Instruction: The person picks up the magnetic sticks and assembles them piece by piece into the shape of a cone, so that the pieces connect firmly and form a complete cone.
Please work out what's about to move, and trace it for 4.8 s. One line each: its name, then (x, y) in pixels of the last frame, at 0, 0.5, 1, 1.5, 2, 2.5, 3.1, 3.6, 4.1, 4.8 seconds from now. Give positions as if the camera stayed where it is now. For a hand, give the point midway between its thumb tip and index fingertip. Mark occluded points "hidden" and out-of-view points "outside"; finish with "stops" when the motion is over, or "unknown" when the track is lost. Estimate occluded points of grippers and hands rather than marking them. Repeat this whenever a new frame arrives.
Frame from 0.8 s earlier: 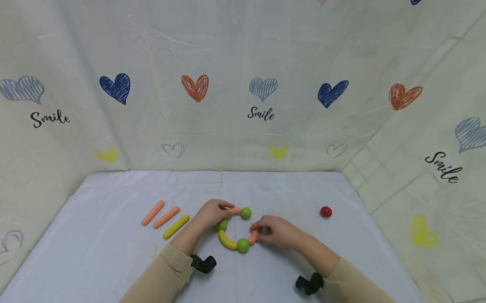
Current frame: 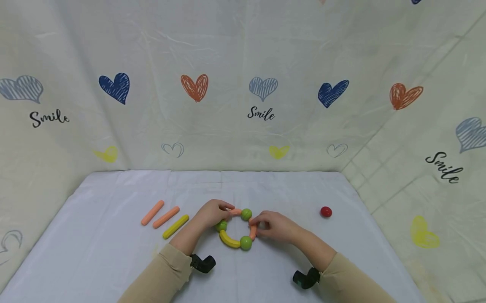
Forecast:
straight yellow magnetic stick: (175, 226) (175, 226) (175, 226) (175, 226) (175, 226) (175, 226) (175, 226) (178, 225) (178, 224) (192, 214)
left hand: (240, 213) (239, 212) (238, 214) (236, 220) (235, 221) (226, 217) (193, 214) (190, 219) (190, 222) (204, 211)
right hand: (258, 230) (258, 225) (257, 223) (254, 218) stops

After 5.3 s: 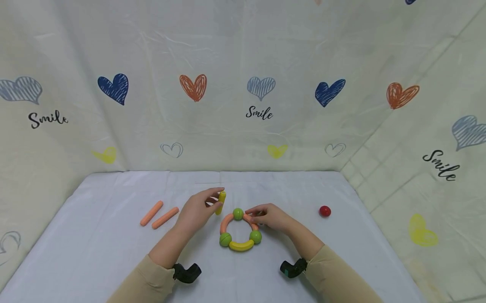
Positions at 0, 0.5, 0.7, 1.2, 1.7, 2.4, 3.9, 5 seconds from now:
straight yellow magnetic stick: (220, 203) (239, 200) stops
straight orange magnetic stick: (166, 218) (166, 218) (166, 218) (166, 218) (166, 218) (166, 218) (177, 212) (226, 222)
left hand: (229, 197) (247, 195) (249, 197) (248, 195) (234, 194) (180, 204) (190, 206) (236, 220)

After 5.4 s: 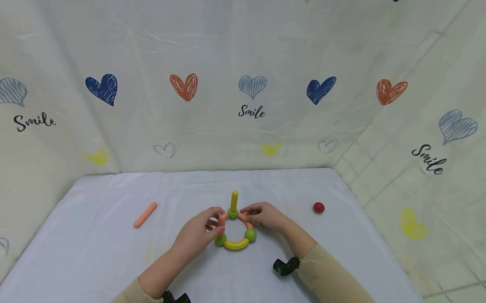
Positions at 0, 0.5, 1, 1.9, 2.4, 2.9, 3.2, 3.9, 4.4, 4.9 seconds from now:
ring of curved magnetic sticks and green balls: (235, 230) (235, 230) (234, 230) (231, 230) (226, 225) stops
straight yellow magnetic stick: (234, 200) (234, 200) (234, 200) (242, 204) (244, 208) stops
straight orange magnetic stick: (221, 225) (221, 225) (221, 225) (217, 216) (217, 202) stops
straight orange magnetic stick: (146, 215) (146, 215) (146, 215) (146, 215) (146, 215) (146, 215) (146, 215) (146, 215) (150, 210) (162, 209)
left hand: (232, 221) (223, 225) (221, 243) (220, 230) (215, 214) (209, 211) (184, 207) (158, 205) (160, 206) (174, 202)
right hand: (248, 217) (249, 217) (248, 217) (250, 227) (243, 233) stops

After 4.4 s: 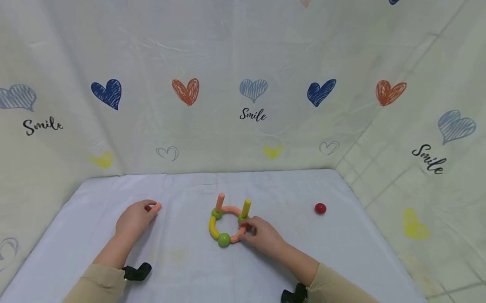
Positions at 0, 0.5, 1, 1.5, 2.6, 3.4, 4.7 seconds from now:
straight orange magnetic stick: (153, 211) (165, 210) (199, 218) (221, 223) (225, 226) stops
left hand: (163, 208) (176, 203) (209, 214) (231, 218) (229, 218) (218, 224) (220, 225)
right hand: (244, 233) (245, 233) (245, 232) (244, 232) (244, 232) (244, 232) (280, 209)

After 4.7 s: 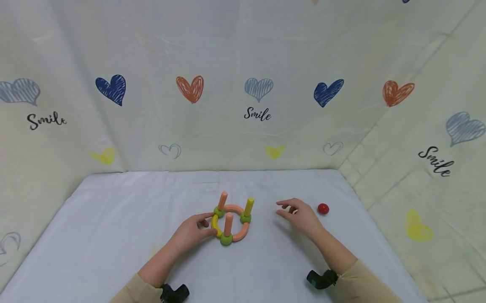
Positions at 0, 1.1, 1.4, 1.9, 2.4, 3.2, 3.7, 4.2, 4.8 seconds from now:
red magnetic ball: (323, 209) (323, 209) (323, 208) (323, 208) (315, 202) (262, 193) (252, 195) (245, 196) (244, 195)
left hand: (222, 224) (222, 224) (222, 224) (222, 224) (223, 224) (222, 224) (223, 224) (223, 224) (228, 201)
right hand: (283, 209) (331, 207) (329, 209) (328, 209) (320, 203) (266, 194) (257, 196) (248, 198) (247, 196)

